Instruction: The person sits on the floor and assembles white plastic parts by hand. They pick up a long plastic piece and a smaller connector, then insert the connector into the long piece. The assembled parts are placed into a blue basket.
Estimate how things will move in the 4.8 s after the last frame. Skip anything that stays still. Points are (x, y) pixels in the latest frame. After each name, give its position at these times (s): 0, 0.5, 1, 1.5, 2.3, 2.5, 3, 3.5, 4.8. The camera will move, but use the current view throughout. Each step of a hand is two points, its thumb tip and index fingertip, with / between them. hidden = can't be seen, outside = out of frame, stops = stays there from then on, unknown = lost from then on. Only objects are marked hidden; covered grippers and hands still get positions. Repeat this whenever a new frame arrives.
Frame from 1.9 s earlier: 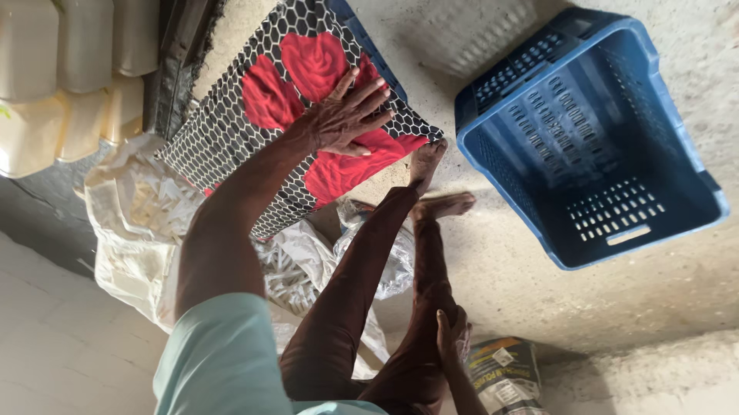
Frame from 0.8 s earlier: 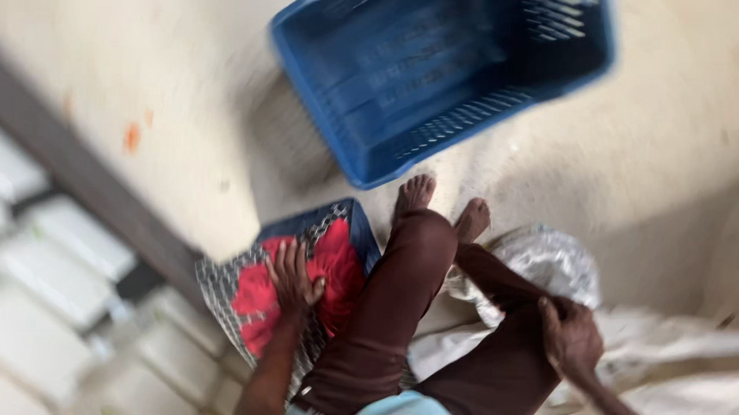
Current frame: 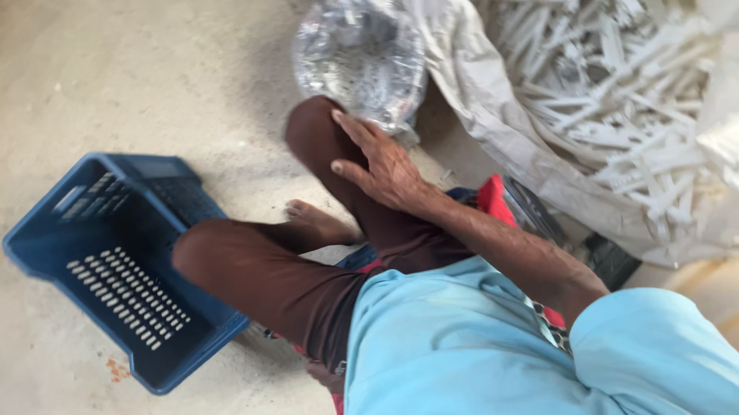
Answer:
bunch of long white plastic pieces: hidden hidden hidden hidden (639, 74) (723, 47) outside outside outside
left hand: (317, 305)/(297, 298) (339, 239)/(307, 225) (377, 21)/(347, 23) (301, 80)/(286, 87) (346, 36)/(325, 40) (366, 9)/(350, 10) outside outside outside
right hand: (335, 168)/(339, 116) (500, 165)/(489, 167) (564, 122)/(571, 118) (567, 100)/(565, 92) (624, 88)/(640, 76) (687, 59)/(715, 47) outside outside (448, 5)/(446, 7)

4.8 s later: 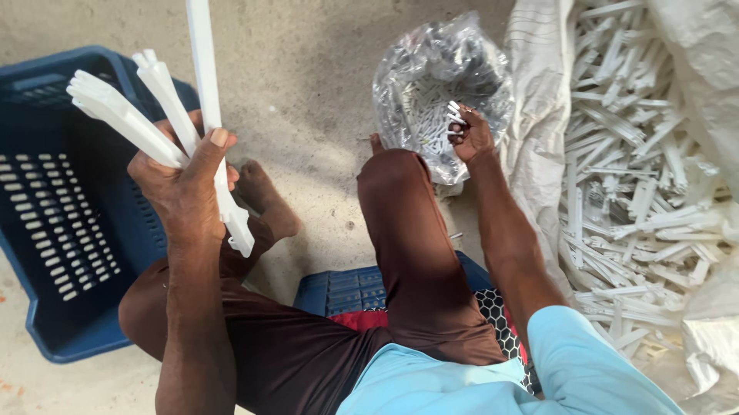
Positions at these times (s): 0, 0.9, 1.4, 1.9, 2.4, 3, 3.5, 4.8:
bunch of long white plastic pieces: (185, 150) (214, 141) (241, 176) (181, 160) (271, 147) (287, 192) (290, 194) (293, 177)
long white plastic piece: (210, 98) (250, 84) (298, 124) (180, 127) (302, 111) (336, 153) (338, 159) (332, 157)
handful of small white connectors: (456, 113) (467, 109) (479, 76) (459, 91) (449, 96) (437, 102) (433, 119) (403, 127)
left hand: (225, 130)/(213, 122) (265, 137)/(244, 117) (280, 168)/(268, 149) (212, 170)/(170, 134) (295, 163)/(279, 128) (309, 193)/(304, 174) (311, 198)/(307, 173) (310, 188)/(306, 166)
right hand: (463, 108)/(461, 109) (475, 101)/(473, 97) (490, 83)/(489, 70) (471, 95)/(478, 101) (454, 67)/(447, 43) (429, 101)/(433, 95) (405, 121)/(406, 118) (386, 122)/(387, 121)

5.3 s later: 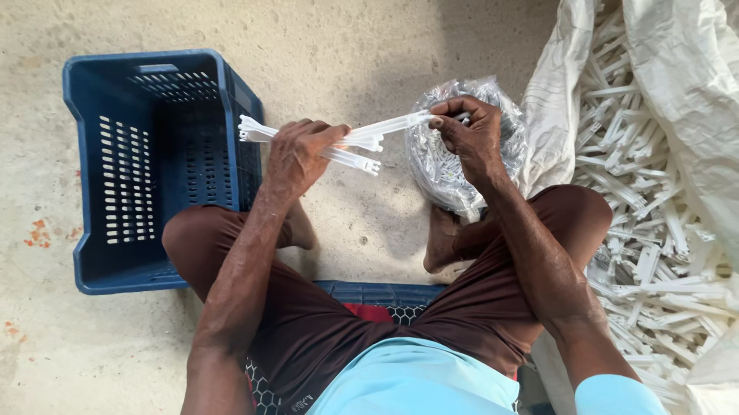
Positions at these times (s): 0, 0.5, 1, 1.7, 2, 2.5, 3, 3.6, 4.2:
right hand: (433, 112)/(432, 108) (438, 109)/(440, 137) (435, 112)/(438, 134) (432, 115)/(437, 137) (432, 117)/(438, 130) (429, 125)/(437, 132) (429, 124)/(438, 132) (426, 119)/(435, 131) (426, 122)/(436, 118)

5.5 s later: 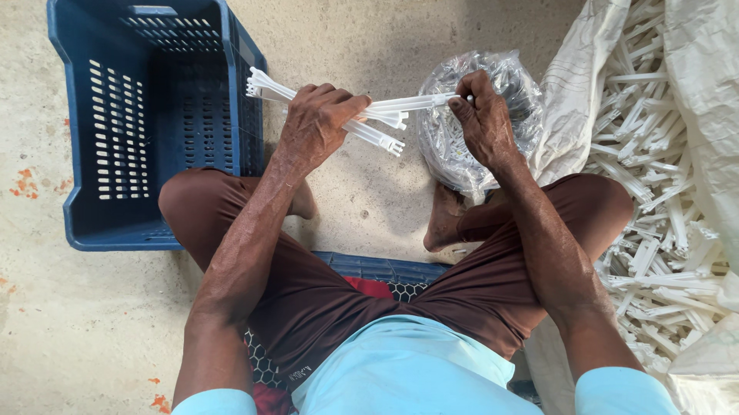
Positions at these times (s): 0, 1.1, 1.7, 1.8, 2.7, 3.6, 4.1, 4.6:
bunch of long white plastic pieces: (329, 110) (327, 110) (325, 107) (325, 107) (111, 101) (373, 82) (369, 86) (376, 105)
long white plastic piece: (388, 106) (386, 108) (388, 106) (388, 106) (148, 85) (174, 140) stops
handful of small white connectors: (465, 98) hidden hidden hidden (450, 128) (480, 76) (453, 109) hidden
left hand: (359, 111)/(366, 101) (354, 110)/(365, 102) (353, 109)/(364, 100) (356, 108)/(365, 98) (131, 78)/(123, 72) (387, 104)/(382, 96) (381, 102)/(383, 98) (384, 125)/(383, 110)
right hand: (450, 98)/(462, 98) (451, 94)/(455, 111) (452, 93)/(459, 107) (454, 87)/(462, 109) (440, 110)/(442, 97) (484, 65)/(484, 68) (450, 86)/(444, 97) (404, 110)/(402, 108)

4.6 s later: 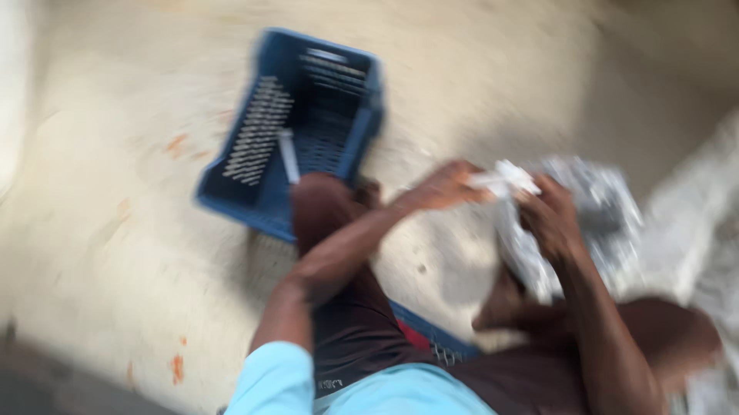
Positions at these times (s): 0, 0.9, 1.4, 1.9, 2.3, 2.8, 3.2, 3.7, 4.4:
bunch of long white plastic pieces: (491, 181) (480, 114) (501, 149) (511, 158) (508, 160) (506, 164) (506, 168) (505, 171) (501, 172)
left hand: (492, 199)/(494, 187) (490, 151)/(485, 126) (498, 160)/(503, 147) (507, 167)/(500, 165) (504, 166)/(502, 157) (501, 171)/(503, 162) (500, 176)/(507, 166) (500, 178)/(508, 171) (495, 181)/(498, 174)
right hand: (519, 194)/(516, 191) (479, 218)/(490, 199) (593, 174)/(605, 168) (616, 166)/(612, 166) (621, 170)/(613, 156) (625, 164)/(626, 168) (602, 169)/(602, 166) (596, 172)/(601, 168) (592, 176)/(591, 176)

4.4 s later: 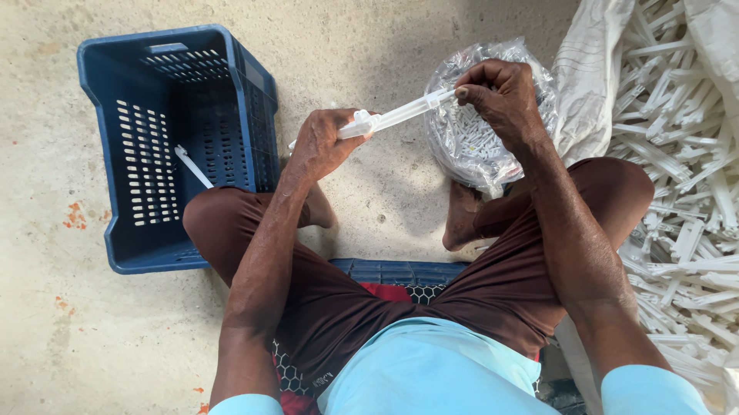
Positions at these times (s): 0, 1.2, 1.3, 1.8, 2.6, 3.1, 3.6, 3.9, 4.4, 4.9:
handful of small white connectors: (455, 92) (443, 94) (440, 95) hidden hidden (446, 94) (447, 96) hidden hidden hidden
right hand: (456, 87)/(457, 87) (442, 95)/(442, 90) (437, 97)/(441, 92) (447, 77)/(449, 99) (448, 89)/(464, 114) (453, 85)/(458, 98) (454, 91)/(459, 99) (449, 89)/(457, 108) stops

